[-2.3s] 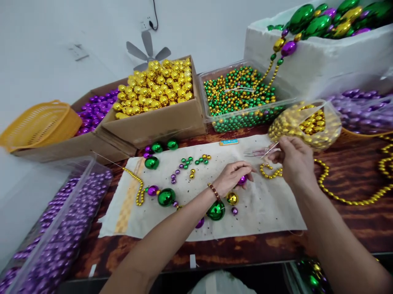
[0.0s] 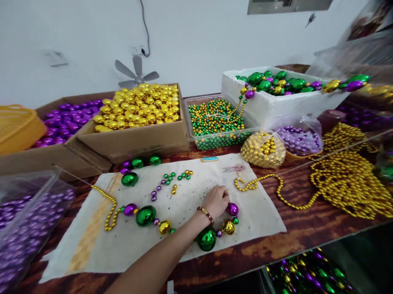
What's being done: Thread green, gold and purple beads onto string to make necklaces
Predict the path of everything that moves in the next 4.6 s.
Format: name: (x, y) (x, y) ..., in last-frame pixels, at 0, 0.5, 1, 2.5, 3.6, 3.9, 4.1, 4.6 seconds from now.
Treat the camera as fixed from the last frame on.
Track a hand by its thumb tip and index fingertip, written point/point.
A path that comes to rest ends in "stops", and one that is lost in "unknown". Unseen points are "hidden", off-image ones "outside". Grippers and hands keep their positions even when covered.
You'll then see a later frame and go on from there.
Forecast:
long beading needle: hidden hidden (257, 169) (227, 185) (227, 186) (228, 187) (228, 187) (225, 185)
large green bead: (155, 161) (156, 161) (158, 160) (210, 159) (215, 162) (219, 165) (218, 165) (213, 164)
left hand: (227, 197)/(231, 200) (162, 161)/(160, 158) (164, 159)/(157, 156) (203, 155)/(206, 154) (212, 161)/(211, 154) (218, 167)/(214, 156) (217, 167)/(212, 155) (212, 166)/(209, 157)

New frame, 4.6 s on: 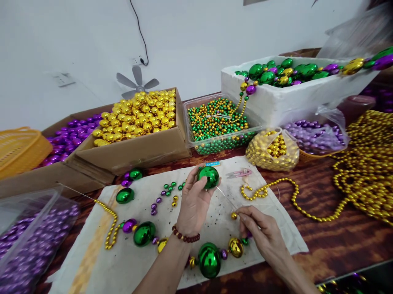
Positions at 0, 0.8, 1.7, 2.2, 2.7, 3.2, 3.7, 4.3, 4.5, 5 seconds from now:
long beading needle: (227, 197) (226, 199) (229, 199) (222, 179) (218, 186) (217, 189) (215, 188) (210, 193) stops
large green bead: (208, 177) (209, 180) (221, 187) (233, 190) (228, 196) (227, 196) (225, 197) stops
small purple bead: hidden hidden hidden hidden hidden hidden hidden (172, 183) (182, 182) (186, 180)
left hand: (207, 178)/(204, 168) (206, 180)/(203, 169) (219, 186)/(217, 177) (184, 190)/(186, 188) (177, 207)/(174, 206) (172, 207)/(173, 207) (158, 194)/(161, 192) (169, 184)/(171, 181) (179, 182)/(183, 177) (182, 179)/(188, 176)
right hand: (243, 215)/(237, 217) (241, 214)/(236, 218) (236, 206)/(230, 203) (240, 200)/(242, 208) (238, 205)/(237, 211) (237, 205)/(236, 211) (235, 205)/(234, 210) (233, 205)/(232, 212) (237, 205)/(236, 212) (238, 206)/(237, 212)

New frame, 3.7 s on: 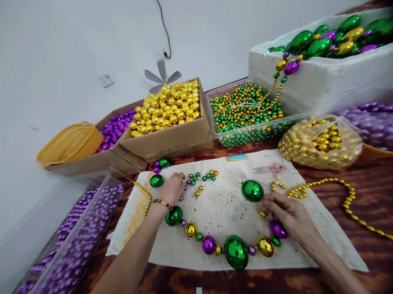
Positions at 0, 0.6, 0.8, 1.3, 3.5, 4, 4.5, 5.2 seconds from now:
long beading needle: (241, 180) (236, 185) (237, 184) (238, 186) hidden (251, 126) (252, 125) (203, 174)
large green bead: (252, 191) (247, 192) (250, 192) (252, 193) (244, 202) stops
small purple bead: hidden (196, 172) (206, 172) (210, 170) (236, 206) (236, 206) (236, 206) hidden
left hand: (184, 181)/(186, 179) (195, 172)/(197, 170) (205, 171)/(209, 167) (209, 168)/(214, 166) (159, 167)/(157, 170) (158, 129)/(154, 128) unknown

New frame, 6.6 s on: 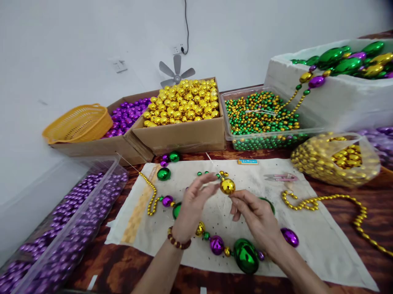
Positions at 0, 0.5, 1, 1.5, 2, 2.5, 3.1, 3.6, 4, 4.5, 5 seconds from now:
long beading needle: (219, 173) (233, 177) (235, 176) (233, 182) (224, 187) (223, 185) (215, 174) (224, 169) (225, 171) (222, 178) (219, 181)
large green bead: (163, 174) (163, 174) (163, 174) (163, 174) (163, 174) (163, 174) (165, 174) (177, 173) (190, 170) (191, 174) (191, 174)
medium gold bead: (228, 186) (241, 191) (243, 191) (240, 192) (233, 196) (232, 196) (228, 194) (235, 188) (236, 193) (234, 198) (231, 199)
small green bead: hidden hidden hidden (212, 165) (204, 165) (213, 175) (221, 182) (228, 176) (230, 181) (226, 186) (223, 187)
medium purple bead: (163, 163) (163, 163) (163, 163) (163, 163) (163, 163) (163, 163) (163, 163) (163, 163) (163, 163) (163, 162) (180, 169)
left hand: (211, 185)/(213, 176) (211, 189)/(211, 189) (216, 177)/(216, 177) (213, 166)/(215, 164) (202, 163)/(207, 161) (205, 168)/(214, 170) (166, 181)/(172, 169) (179, 173)/(178, 166) (196, 173)/(193, 165) (168, 164)/(164, 161) (176, 165)/(182, 162)
right hand: (236, 200)/(231, 202) (248, 204)/(243, 205) (251, 203)/(245, 205) (249, 204)/(244, 205) (244, 209)/(238, 207) (240, 208)/(236, 208) (236, 204)/(233, 209) (240, 200)/(237, 201) (241, 206)/(238, 207) (240, 208)/(237, 211) (238, 209)/(235, 212)

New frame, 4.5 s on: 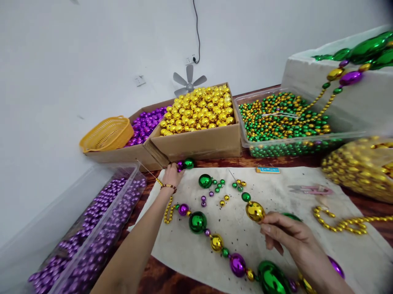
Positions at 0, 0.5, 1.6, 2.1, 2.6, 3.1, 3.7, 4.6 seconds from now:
long beading needle: (241, 188) (238, 192) (237, 197) (234, 194) (243, 201) (236, 171) (275, 166) (310, 122)
medium gold bead: (255, 212) (254, 213) (255, 220) (253, 216) (253, 212) (257, 213) (272, 228) (278, 229)
small green bead: (246, 197) (243, 198) (242, 203) (240, 200) (240, 196) (243, 191) hidden hidden
medium purple bead: (179, 168) (197, 177) (218, 173) (224, 178) (237, 187) (245, 182) (279, 198) (291, 204)
left hand: (183, 170)/(180, 167) (192, 172)/(198, 169) (208, 167)/(220, 170) (216, 173)/(224, 172) (228, 182)/(233, 177) (236, 172)/(242, 170) (268, 184)/(273, 187) (280, 193)/(281, 189)
right hand: (264, 223)/(260, 226) (262, 225)/(258, 228) (265, 234)/(260, 235) (261, 228)/(258, 229) (261, 223)/(258, 223) (258, 211)/(256, 203) (284, 152)/(281, 154) (307, 144)/(301, 157)

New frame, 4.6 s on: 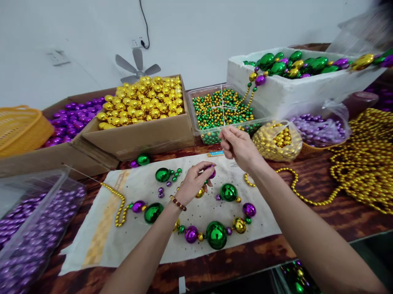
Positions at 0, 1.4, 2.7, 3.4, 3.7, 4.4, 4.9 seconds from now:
long beading needle: (223, 110) (250, 51) (280, 56) (214, 88) (207, 105) (206, 179) (202, 187)
large green bead: (162, 175) (162, 175) (162, 175) (167, 171) (165, 168) (177, 164) (172, 162)
medium gold bead: (200, 192) (250, 200) stops
medium purple bead: (211, 172) (202, 195) (231, 201) stops
left hand: (215, 169)/(218, 166) (209, 193)/(208, 190) (236, 200)/(238, 187) (176, 172)/(176, 164) (170, 172)/(168, 163) (167, 161)/(176, 159) (162, 158)/(172, 158)
right hand: (223, 128)/(222, 138) (246, 83)/(237, 78) (281, 86)/(265, 91) (239, 133)/(233, 136) (223, 135)/(216, 134) (223, 193)/(217, 195) (217, 199)/(212, 201)

